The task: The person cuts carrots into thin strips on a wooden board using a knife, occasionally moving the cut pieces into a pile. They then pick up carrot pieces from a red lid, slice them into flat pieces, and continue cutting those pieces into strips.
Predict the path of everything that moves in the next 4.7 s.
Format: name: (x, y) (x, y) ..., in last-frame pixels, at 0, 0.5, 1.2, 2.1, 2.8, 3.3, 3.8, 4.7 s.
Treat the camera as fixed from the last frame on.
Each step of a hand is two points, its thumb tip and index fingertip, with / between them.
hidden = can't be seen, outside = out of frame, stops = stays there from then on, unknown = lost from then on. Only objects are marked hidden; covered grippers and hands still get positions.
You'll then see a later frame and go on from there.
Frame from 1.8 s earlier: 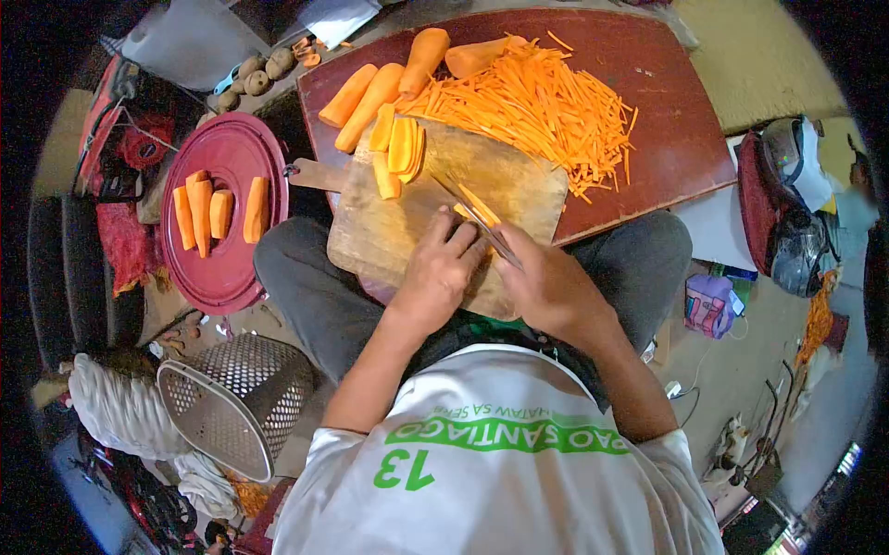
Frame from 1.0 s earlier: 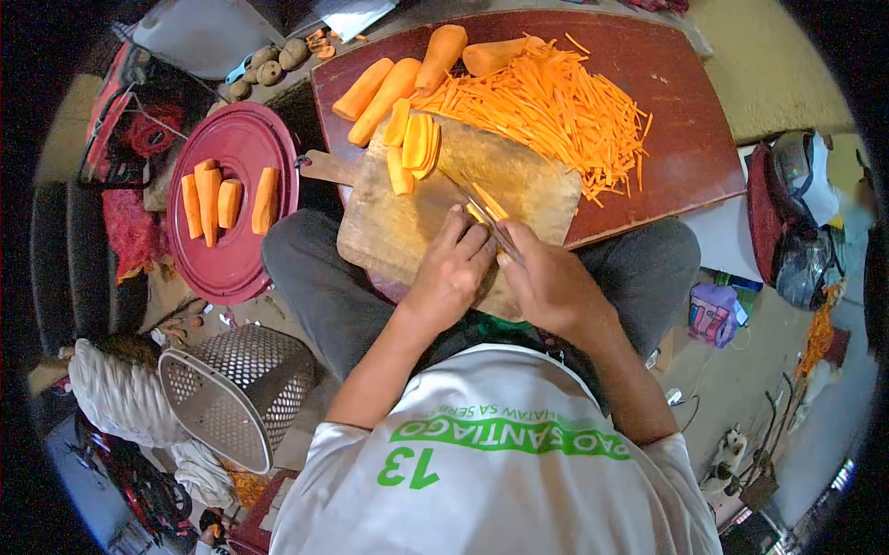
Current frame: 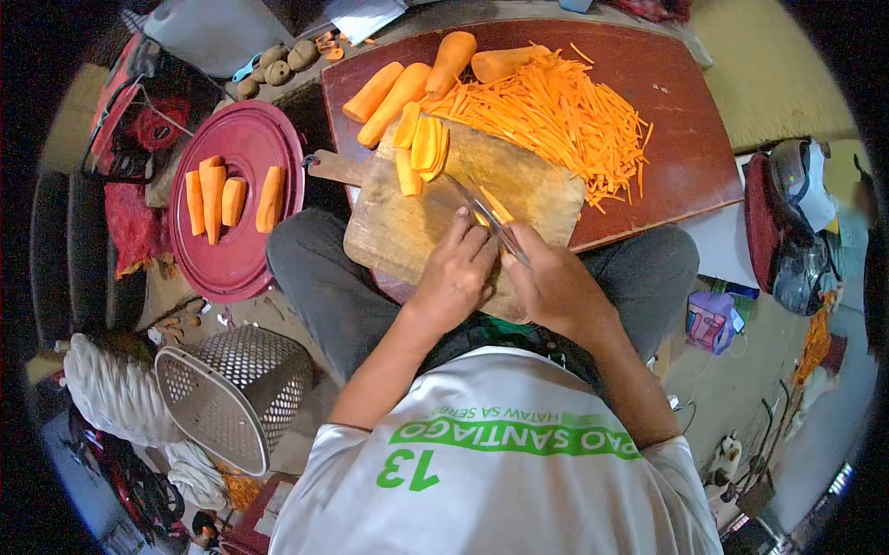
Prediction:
kitchen knife: (497, 226) (505, 241) (513, 255) (526, 259) (573, 139) (596, 121) (581, 153) (593, 135)
small bunch of carrot strips: (488, 212) (494, 218) (498, 222) (498, 222) (547, 134) (559, 113) (561, 130) hidden
left hand: (490, 281)/(500, 245) (488, 280)/(495, 249) (487, 279)/(494, 242) (469, 244)/(473, 230) (462, 234)/(465, 226) (483, 219)/(484, 208) (553, 113)/(547, 79) (519, 110)/(515, 93)
right hand: (511, 261)/(509, 239) (518, 277)/(517, 246) (528, 293)/(526, 263) (548, 303)/(546, 273) (592, 171)/(582, 139) (607, 157)/(597, 123) (596, 186)/(595, 175) (617, 170)/(612, 161)

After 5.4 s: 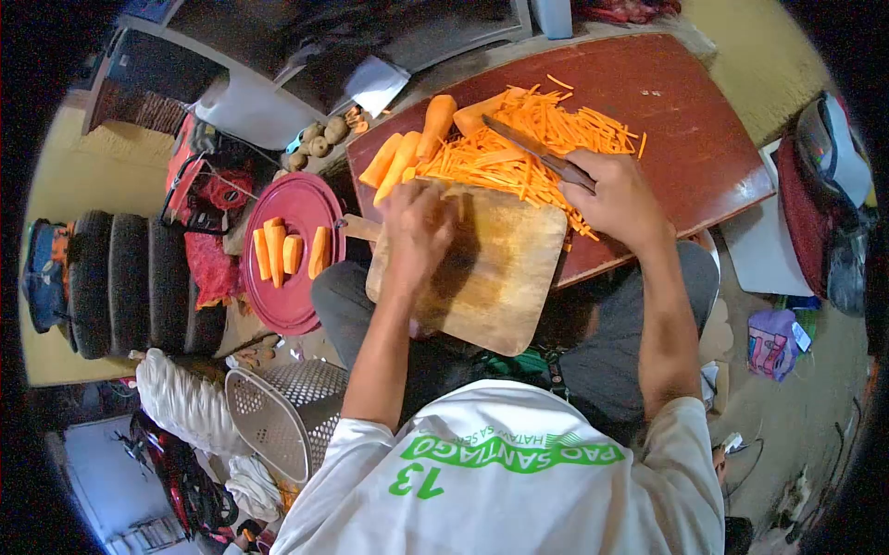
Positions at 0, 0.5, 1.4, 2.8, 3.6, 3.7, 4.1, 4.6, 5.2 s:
kitchen knife: (539, 151) (527, 160) (509, 253) (506, 292) (512, 293) (503, 278) (498, 290) (501, 291) (477, 260)
stack of flat carrot slices: hidden (427, 205) (487, 247) (479, 252) stops
left hand: (455, 210)/(443, 188) (419, 209)/(408, 196) (504, 289)/(502, 266) (486, 285)/(483, 265) (475, 283)/(481, 261) (477, 284)/(483, 262) (478, 285)/(482, 267) stops
right hand: (567, 183)/(575, 180) (557, 191)/(566, 186) (522, 285)/(527, 271) (511, 342)/(525, 302) (520, 333)/(526, 295) (511, 320)/(516, 283) (503, 329)/(511, 294) (504, 331)/(514, 291) (484, 302)/(491, 267)

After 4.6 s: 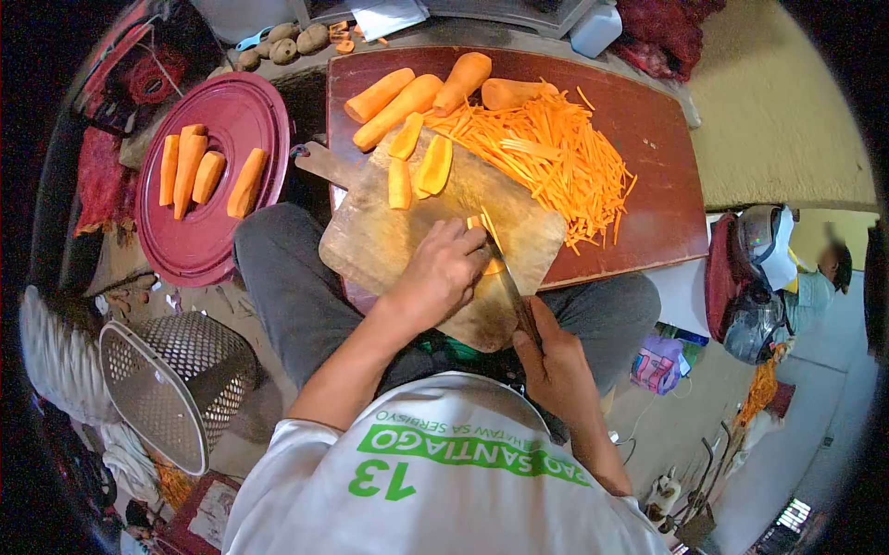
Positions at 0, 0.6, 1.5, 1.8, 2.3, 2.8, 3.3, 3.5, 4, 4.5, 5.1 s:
kitchen knife: (514, 291) (493, 251) (496, 270) (501, 267) (505, 282) (500, 276) (515, 269) (503, 291) (559, 197) (557, 191) (551, 224)
stack of flat carrot slices: (483, 241) (483, 238) (484, 242) (487, 243) (485, 244) (486, 243) (486, 249) (493, 243) (532, 173) (535, 181) (537, 190)
left hand: (470, 278)/(482, 260) (468, 279)/(482, 256) (462, 282)/(479, 258) (466, 281)/(480, 260) (461, 290)/(476, 258) (465, 287)/(475, 265) (459, 265)/(468, 249) (444, 248)/(453, 231) (454, 255)/(464, 241) (463, 264)/(477, 248) (533, 198)/(543, 148)
right hand: (514, 335)/(526, 294) (495, 300)/(504, 262) (504, 321)/(509, 291) (509, 312)/(512, 282) (514, 327)/(514, 294) (505, 320)/(510, 288) (523, 312)/(522, 287) (523, 331)/(520, 305) (578, 232)/(579, 198) (562, 228)/(567, 191) (559, 261)/(571, 240)

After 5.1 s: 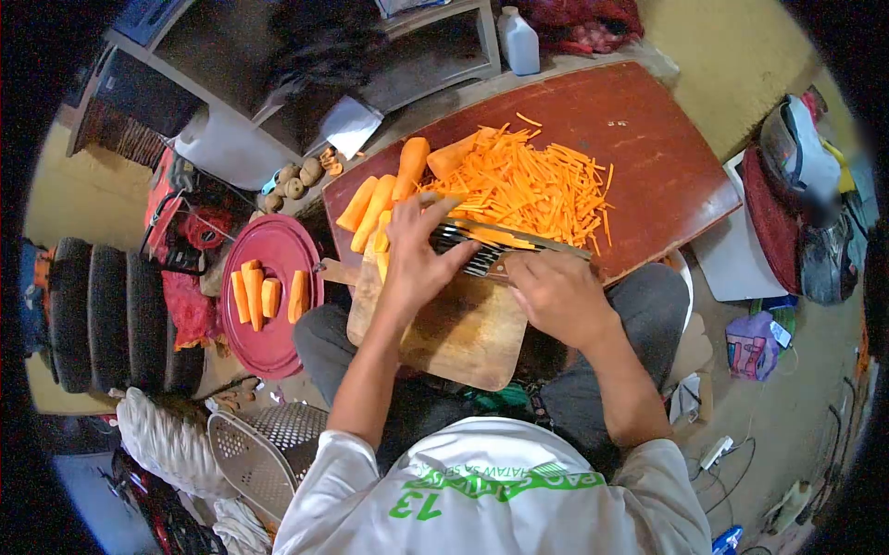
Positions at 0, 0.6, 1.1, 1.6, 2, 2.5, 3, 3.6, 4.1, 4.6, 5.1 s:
kitchen knife: (489, 261) (495, 258) (487, 260) (482, 259) (491, 223) (558, 180) (491, 284) (471, 306) (496, 328) (492, 321) (488, 322)
stack of flat carrot slices: hidden hidden (406, 243) (419, 248) (421, 253) (419, 252) (459, 293) (474, 303) stops
left hand: (470, 245)/(455, 201) (456, 207)/(443, 175) (417, 258)/(404, 221) (422, 264)/(412, 234) (428, 272)/(419, 246) (425, 275)/(418, 248) (468, 307)/(457, 282) (480, 332)/(470, 307) (484, 326)/(477, 307) (470, 321)/(472, 304) (468, 321)/(472, 305)
right hand: (515, 290)/(512, 268) (518, 288)/(520, 273) (511, 289)/(521, 278) (508, 288)/(516, 275) (512, 249)/(507, 219) (573, 205)/(573, 174) (512, 317)/(511, 289) (486, 336)/(488, 305) (509, 372)/(513, 338) (505, 360)/(504, 335) (498, 364)/(502, 340)

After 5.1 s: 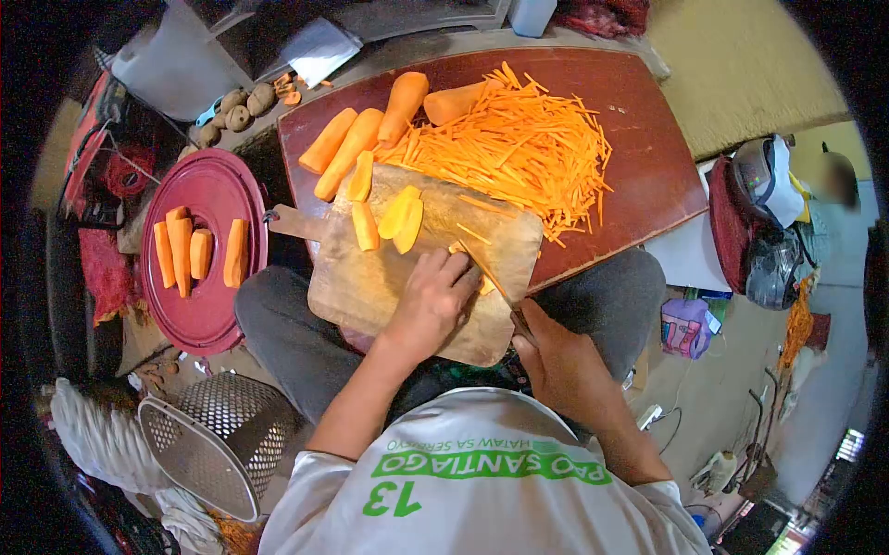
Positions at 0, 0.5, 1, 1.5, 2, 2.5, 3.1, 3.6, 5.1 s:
kitchen knife: (503, 297) (506, 302) (495, 296) (495, 298) (486, 288) (486, 284) (475, 272) (481, 286) (499, 294)
left hand: (470, 293)/(477, 275) (459, 297)/(469, 277) (462, 291)/(471, 272) (461, 292)/(465, 276) (461, 291)/(462, 278) (459, 292)/(462, 278) (458, 296)/(462, 280) (457, 301)/(459, 285) (414, 258)/(412, 246)
right hand: (516, 345)/(517, 318) (523, 342)/(523, 309) (511, 337)/(513, 309) (508, 339)/(509, 305) (500, 333)/(504, 305) (502, 324)/(500, 294) (494, 308)/(493, 281) (499, 316)/(493, 293) (532, 330)/(526, 301)

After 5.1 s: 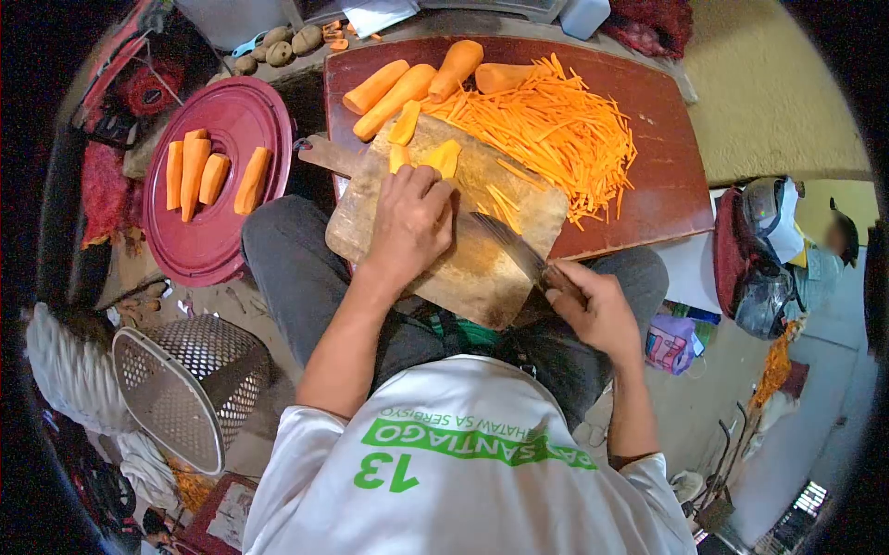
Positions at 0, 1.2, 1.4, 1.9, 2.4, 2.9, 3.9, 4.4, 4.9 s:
kitchen knife: (525, 255) (545, 217) (531, 226) (524, 249) (523, 252) (510, 239) (504, 212) (503, 220) (513, 234)
stack of flat carrot slices: (449, 165) (497, 216) (495, 213) (492, 208) (494, 210) (494, 209) (493, 219) (492, 216) (491, 226)
left hand: (448, 205)/(450, 194) (503, 244)/(505, 213) (487, 240)/(495, 216) (494, 240)/(501, 220) (488, 239)/(496, 220) (480, 240)/(490, 221) (477, 242)/(488, 218) (472, 243)/(484, 220) (474, 247)/(480, 223)
right hand: (552, 295)/(549, 267) (551, 251)/(552, 230) (543, 260)/(543, 236) (531, 293)/(538, 271) (529, 291)/(536, 269) (516, 274)/(522, 254) (516, 251)/(520, 231) (515, 257)/(517, 239) (525, 263)/(523, 255)

